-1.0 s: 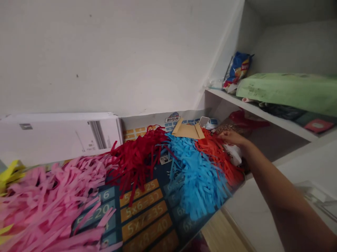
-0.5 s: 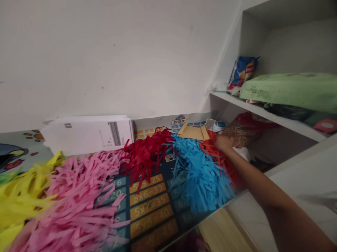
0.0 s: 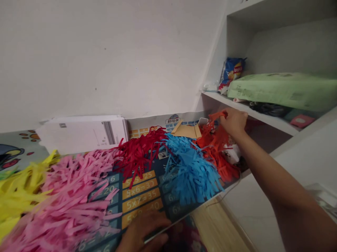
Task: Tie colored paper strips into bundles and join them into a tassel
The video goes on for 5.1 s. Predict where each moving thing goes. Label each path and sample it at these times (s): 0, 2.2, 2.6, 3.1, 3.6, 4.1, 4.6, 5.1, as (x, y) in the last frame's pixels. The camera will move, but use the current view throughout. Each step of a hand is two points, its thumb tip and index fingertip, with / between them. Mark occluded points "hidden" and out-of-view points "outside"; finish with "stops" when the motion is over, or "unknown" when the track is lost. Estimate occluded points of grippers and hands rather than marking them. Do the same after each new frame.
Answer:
orange fringed paper sheet: (213, 133) (159, 206) (155, 206) (154, 203) (154, 201) (154, 200) (156, 197) (152, 194)
left hand: (167, 236)/(171, 226) (144, 227)/(153, 208) (146, 227)/(154, 220) (141, 202)/(140, 205) (140, 202)/(137, 210) (144, 200)/(145, 196) (147, 215)/(151, 203) (140, 203)/(139, 205)

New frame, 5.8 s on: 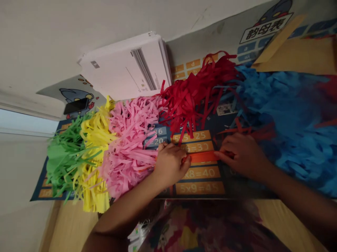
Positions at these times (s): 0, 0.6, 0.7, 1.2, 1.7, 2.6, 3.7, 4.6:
orange fringed paper sheet: (202, 157) (204, 158) (204, 156) (202, 158) (203, 156) (211, 157) (203, 161) (203, 160)
left hand: (189, 156)/(182, 164) (197, 167)/(197, 159) (199, 167)/(196, 159) (191, 160)/(193, 159) (188, 156)/(185, 158) (197, 159)/(195, 160) (188, 166)/(189, 164) (190, 159)/(185, 162)
right hand: (215, 151)/(223, 156) (214, 162)/(215, 162) (213, 159)/(216, 160) (215, 157)/(213, 159) (220, 155)/(222, 156) (235, 143)/(224, 142) (218, 159)/(218, 159) (217, 155)/(221, 157)

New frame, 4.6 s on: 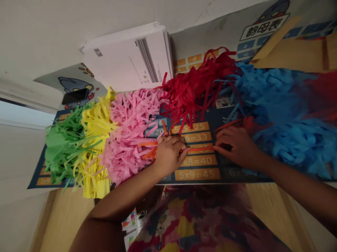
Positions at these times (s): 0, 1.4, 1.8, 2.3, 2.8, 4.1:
orange fringed paper sheet: (201, 149) (215, 209) (194, 197) (185, 195) (203, 193) (203, 191)
left hand: (189, 148)/(184, 151) (212, 184)/(219, 181) (189, 164)/(193, 163) (189, 160)/(191, 160) (212, 175)/(215, 173) (222, 194)/(219, 185)
right hand: (214, 145)/(217, 147) (215, 183)/(215, 173) (209, 130)/(207, 134) (213, 128)/(209, 128) (222, 175)/(219, 173) (225, 183)/(223, 175)

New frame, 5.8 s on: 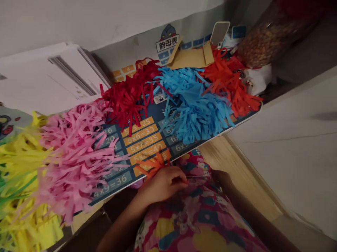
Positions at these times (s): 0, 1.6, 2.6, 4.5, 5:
orange fringed paper sheet: (157, 165) hidden (158, 180) hidden hidden
white string: hidden hidden (176, 153) hidden (172, 122)
left hand: (188, 186)/(186, 187) (182, 170)/(182, 175) (155, 161)/(158, 156) (188, 183)/(184, 188) (179, 193)/(184, 196)

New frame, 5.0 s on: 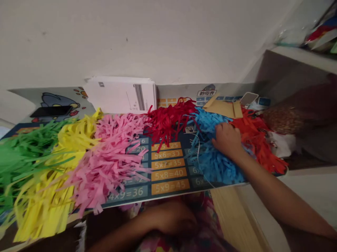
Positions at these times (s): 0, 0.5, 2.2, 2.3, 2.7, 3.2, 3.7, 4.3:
blue fringed paper sheet: (219, 133) (221, 125) (169, 170) (169, 169) (169, 163) stops
left hand: (194, 234)/(196, 242) (218, 118)/(218, 105) (171, 178)/(175, 168) (172, 179)/(174, 168) (158, 167)/(160, 166) (158, 163)/(157, 162) (158, 163)/(157, 162) (164, 174)/(164, 167)
right hand: (215, 136)/(217, 131) (227, 112)/(225, 110) unknown

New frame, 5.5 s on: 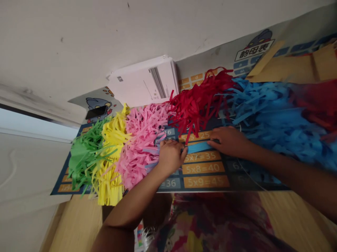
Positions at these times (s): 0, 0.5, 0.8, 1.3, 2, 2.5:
left hand: (186, 148)/(182, 150) (195, 154)/(190, 150) (188, 152)/(189, 152) (185, 149)/(184, 150) (192, 153)/(192, 152) (193, 153)/(192, 152)
right hand: (208, 141)/(212, 142) (203, 146)/(205, 148) (205, 147)/(204, 150) (208, 143)/(211, 145) (204, 147)/(206, 151) (203, 148)/(204, 151)

